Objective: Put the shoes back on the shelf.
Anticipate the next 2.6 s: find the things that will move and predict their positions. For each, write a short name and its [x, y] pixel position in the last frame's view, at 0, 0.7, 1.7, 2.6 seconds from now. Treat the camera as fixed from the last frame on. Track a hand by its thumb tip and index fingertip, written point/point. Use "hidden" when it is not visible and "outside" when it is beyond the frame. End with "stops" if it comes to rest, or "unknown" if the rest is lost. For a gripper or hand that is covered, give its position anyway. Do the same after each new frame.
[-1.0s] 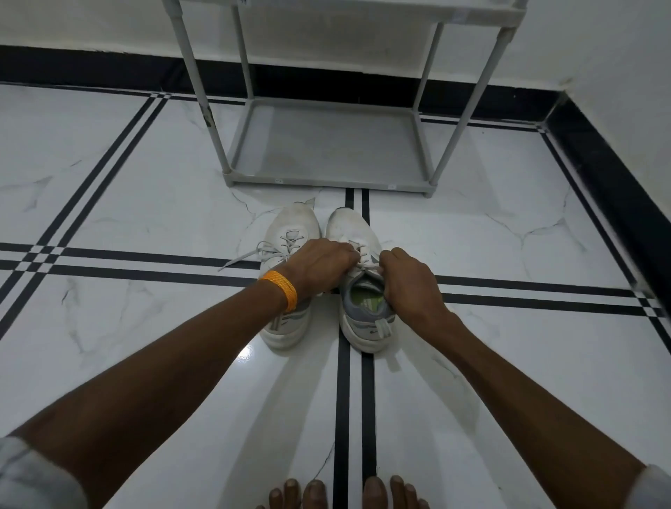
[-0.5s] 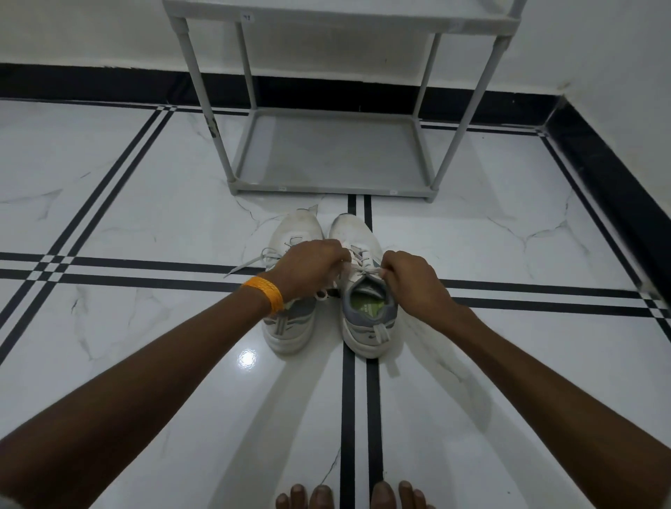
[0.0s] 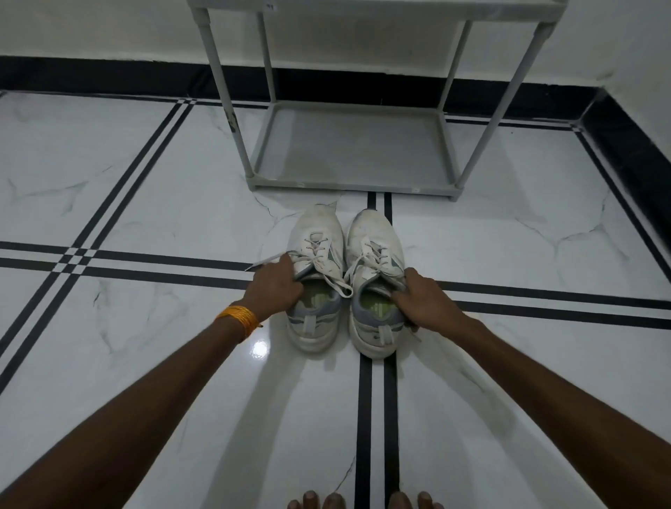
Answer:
white sneaker: [316, 277] [323, 124] outside outside
white sneaker: [375, 281] [417, 158] outside outside
white shoelace: [377, 267] [416, 161] outside outside
left hand: [297, 284]/[290, 267] [293, 198]/[287, 161] outside outside
right hand: [394, 289]/[400, 287] [463, 198]/[449, 187] outside outside

